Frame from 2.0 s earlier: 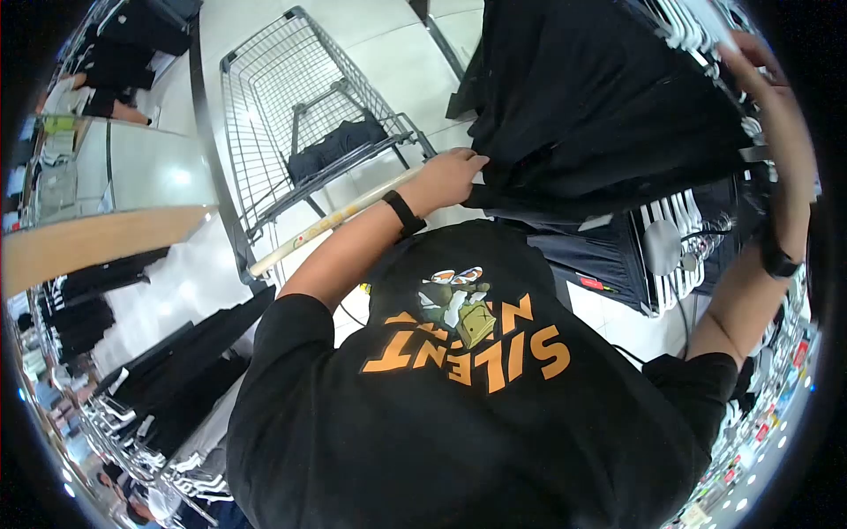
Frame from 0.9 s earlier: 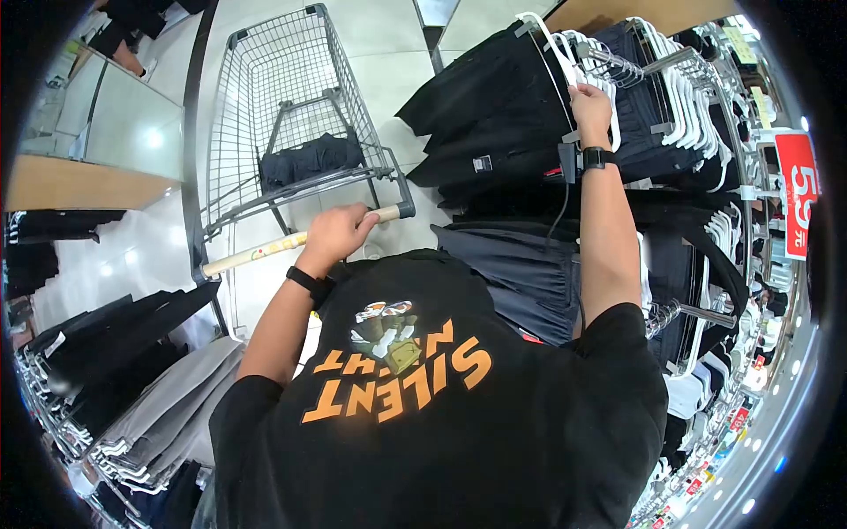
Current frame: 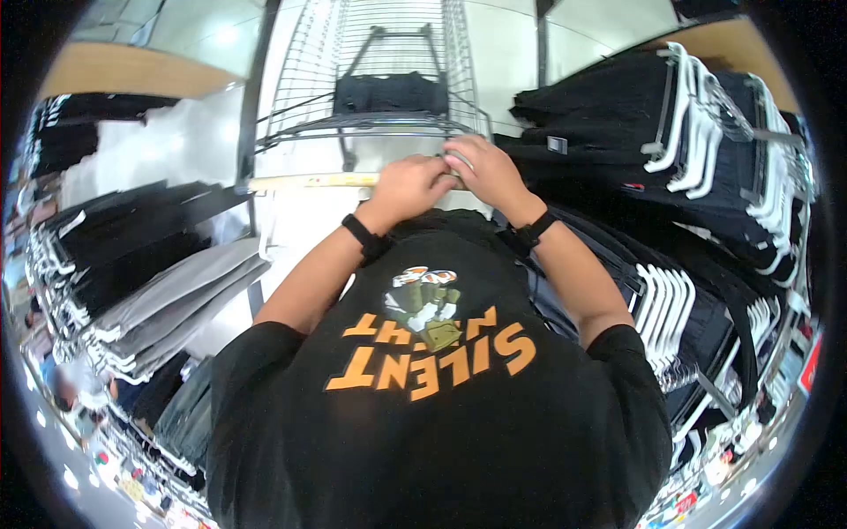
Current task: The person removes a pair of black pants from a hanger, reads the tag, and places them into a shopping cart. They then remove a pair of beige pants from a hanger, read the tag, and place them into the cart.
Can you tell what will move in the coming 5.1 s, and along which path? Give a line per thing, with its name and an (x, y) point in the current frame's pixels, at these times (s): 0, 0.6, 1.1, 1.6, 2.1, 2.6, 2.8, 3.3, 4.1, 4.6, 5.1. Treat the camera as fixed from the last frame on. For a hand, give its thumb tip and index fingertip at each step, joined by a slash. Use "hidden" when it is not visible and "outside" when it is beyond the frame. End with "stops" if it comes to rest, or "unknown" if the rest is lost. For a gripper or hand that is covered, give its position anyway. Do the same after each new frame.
wire shopping cart: (377, 79) (382, 104) (384, 104) (381, 105) (386, 106) (409, 88) (406, 91) stops
dark gray drawstring shorts: (389, 95) (389, 95) (384, 110) (385, 113) (356, 104) (324, 161) (324, 174) (318, 184) (323, 191) (317, 202) (329, 196)
white clip hanger: hidden hidden hidden hidden hidden hidden (290, 237) (301, 238) (287, 295) (209, 298) (252, 240)
left hand: (449, 180)/(439, 176) (325, 173)/(321, 154) (325, 191)/(329, 165) (327, 197)/(332, 174) (329, 193)/(333, 180) (283, 227)/(280, 222) (287, 249)/(269, 238) (302, 265)/(297, 254) (276, 330)/(281, 316) (232, 342)/(244, 318) (267, 240)/(273, 232)
right hand: (456, 158)/(455, 152) (447, 139)/(450, 139) (427, 105)/(433, 99) (432, 113)/(429, 104) (396, 105)/(390, 97) (393, 194)/(369, 187) (398, 195)/(372, 185) (395, 194)/(374, 181) (395, 200)/(375, 185) (386, 211)/(367, 195) (391, 219)/(372, 202)

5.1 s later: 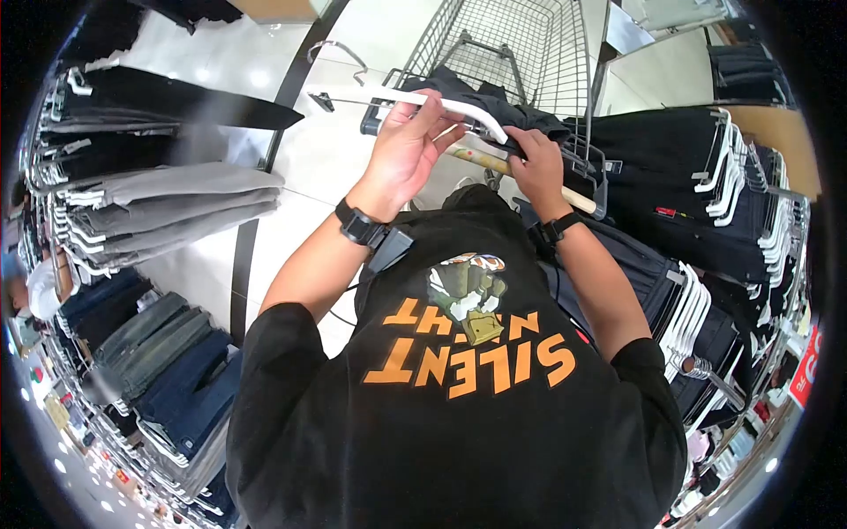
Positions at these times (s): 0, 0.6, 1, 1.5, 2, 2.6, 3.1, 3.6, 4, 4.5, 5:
dark gray drawstring shorts: (483, 103) (544, 122) (573, 115) (588, 98) (576, 100) (567, 123) (568, 90) (595, 109) (588, 101) (592, 100) (601, 105)
white clip hanger: (404, 98) (504, 67) (517, 46) (550, 12) outside (485, 24) (554, 57) (575, 79) (593, 60) (605, 50) (615, 57)
left hand: (433, 101)/(440, 98) (550, 91)/(547, 88) (572, 92)/(567, 80) (580, 88)/(596, 65) (557, 77)/(570, 64) (546, 94)/(556, 88) (537, 106)/(555, 90) (590, 103)/(610, 88) (599, 79)/(598, 75) (616, 64)/(613, 64) (620, 72)/(618, 69)
right hand: (517, 154)/(509, 131) (533, 125)/(535, 120) (568, 101)/(567, 93) (599, 102)/(603, 81) (604, 121)/(609, 113) (585, 104)/(566, 105) (592, 97)/(599, 82) (600, 110)/(608, 91) (613, 91)/(624, 89) (618, 114)/(626, 111) (623, 122)/(635, 119)

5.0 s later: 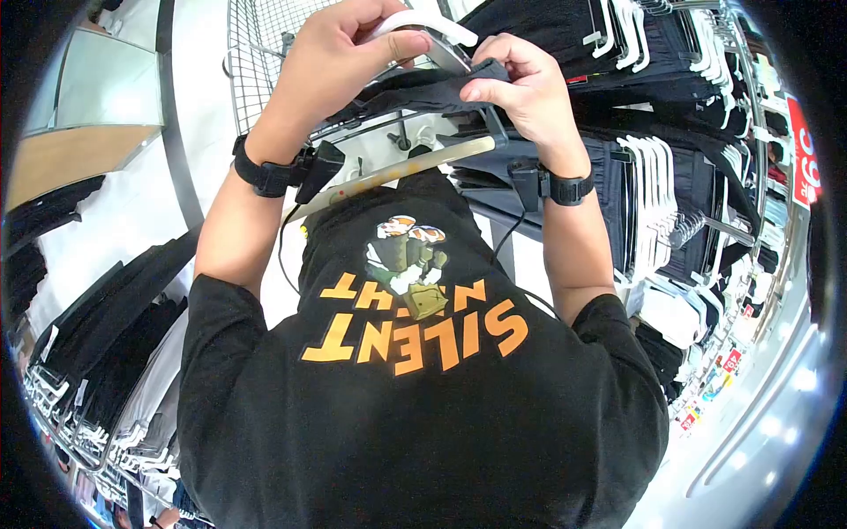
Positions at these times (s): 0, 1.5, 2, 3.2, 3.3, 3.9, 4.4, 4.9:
dark gray drawstring shorts: (423, 93) (458, 98) (430, 83) (382, 75) (374, 83) (348, 157) (346, 170) (328, 199)
white clip hanger: (404, 21) (434, 67) (397, 18) outside outside (371, 111) (364, 133) (322, 155)
left hand: (418, 43)/(415, 35) (489, 47)/(487, 38) (367, 125)/(366, 107) (225, 86)/(232, 68) (220, 96)/(229, 72) (289, 178)/(305, 166) (303, 189)/(310, 183) (303, 193)/(308, 183)
right hand: (460, 94)/(473, 75) (501, 39)/(505, 42) (594, 21)/(556, 49) (638, 37)/(606, 16) (612, 32)/(585, 24) (511, 87)/(502, 107) (450, 94)/(452, 87) (288, 176)/(305, 173)

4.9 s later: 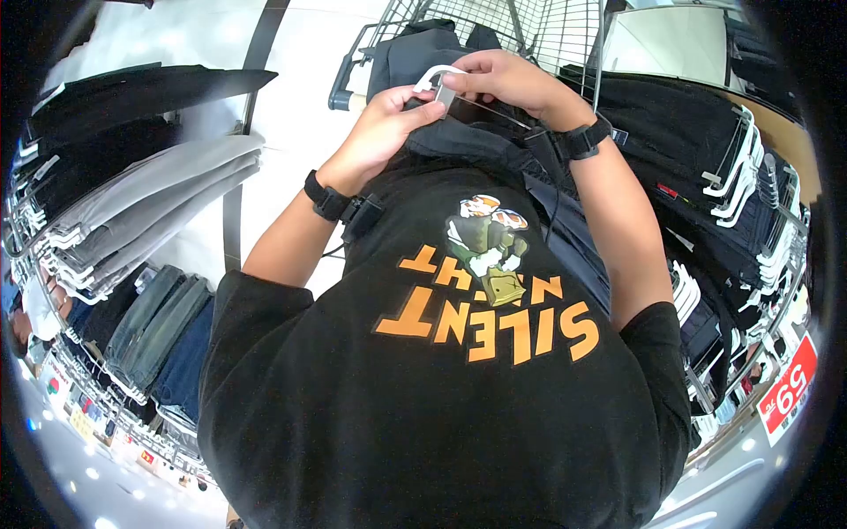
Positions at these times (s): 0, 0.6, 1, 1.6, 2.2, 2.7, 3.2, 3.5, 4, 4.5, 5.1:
wire shopping cart: (490, 26) (490, 26) (490, 26) (490, 26) (490, 26) (502, 83) (491, 107) stops
dark gray drawstring shorts: (457, 130) (455, 121) (462, 117) (469, 113) (511, 107) (588, 78) (614, 47) (553, 35) (541, 42) (504, 67) (505, 74)
white clip hanger: (483, 90) (491, 72) (494, 73) (493, 74) (540, 80) (624, 38) hidden hidden hidden (531, 22) (414, 33)
left hand: (440, 106)/(447, 102) (419, 114)/(423, 101) (422, 98)/(419, 92) (423, 87)/(417, 77) (457, 61)/(465, 53) outside unknown
right hand: (444, 81)/(448, 91) (461, 67)/(462, 72) (460, 70)/(463, 69) (453, 79)/(460, 76) (599, 76)/(588, 55) (650, 148)/(626, 132) (622, 101)/(633, 83) (567, 99)/(572, 94) (587, 106)/(578, 107) (623, 150)/(611, 136) (595, 139)/(541, 138)

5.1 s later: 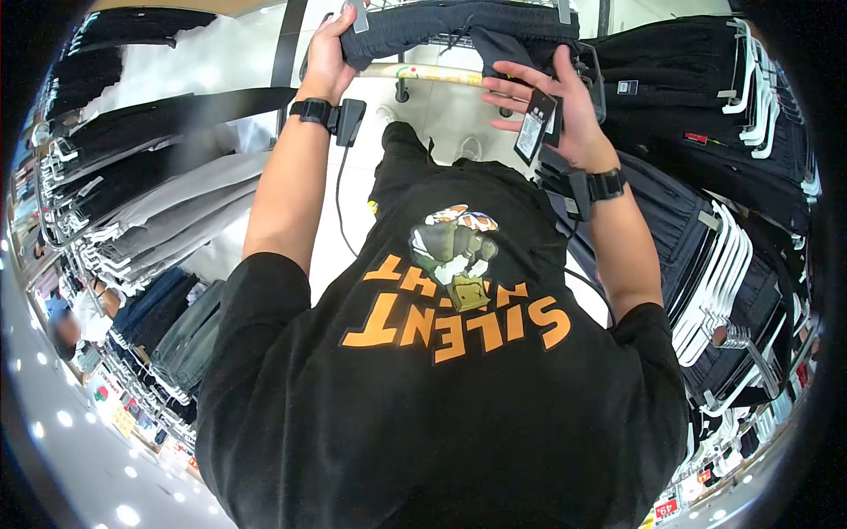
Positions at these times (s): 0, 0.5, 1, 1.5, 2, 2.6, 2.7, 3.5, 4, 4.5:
dark gray drawstring shorts: (457, 26) (457, 32) (457, 37) (459, 35) (467, 39) stops
right hand: (553, 51)/(498, 68) (559, 104)/(515, 83) (560, 132)/(514, 90) (553, 123)/(524, 94) (568, 84)/(536, 106) (590, 62)/(522, 96) (590, 57)/(521, 94) (592, 49)/(509, 76) (566, 76)/(532, 88) (550, 99)/(537, 86)

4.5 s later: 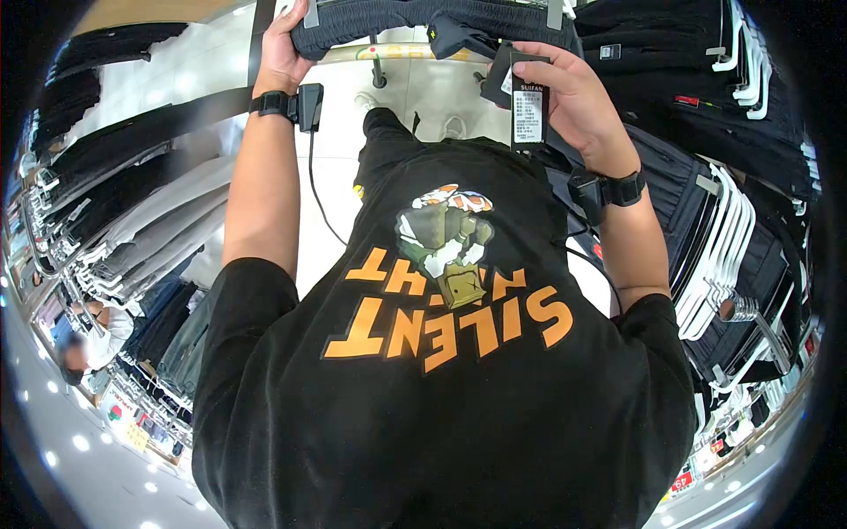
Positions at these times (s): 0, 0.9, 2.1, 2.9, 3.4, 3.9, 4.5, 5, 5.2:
dark gray drawstring shorts: (430, 19) (435, 26) (431, 25) (440, 32) (442, 31) outside outside hidden hidden
white clip hanger: (311, 13) (314, 15) outside outside outside outside hidden hidden hidden
left hand: (298, 1)/outside (296, 8)/outside (299, 8)/outside (301, 10)/(327, 1) (293, 12)/(319, 1) outside unknown
right hand: (519, 61)/(504, 50) (541, 52)/(484, 54) (514, 52)/(482, 59) (495, 97)/(477, 102) (580, 57)/(570, 74) outside unknown

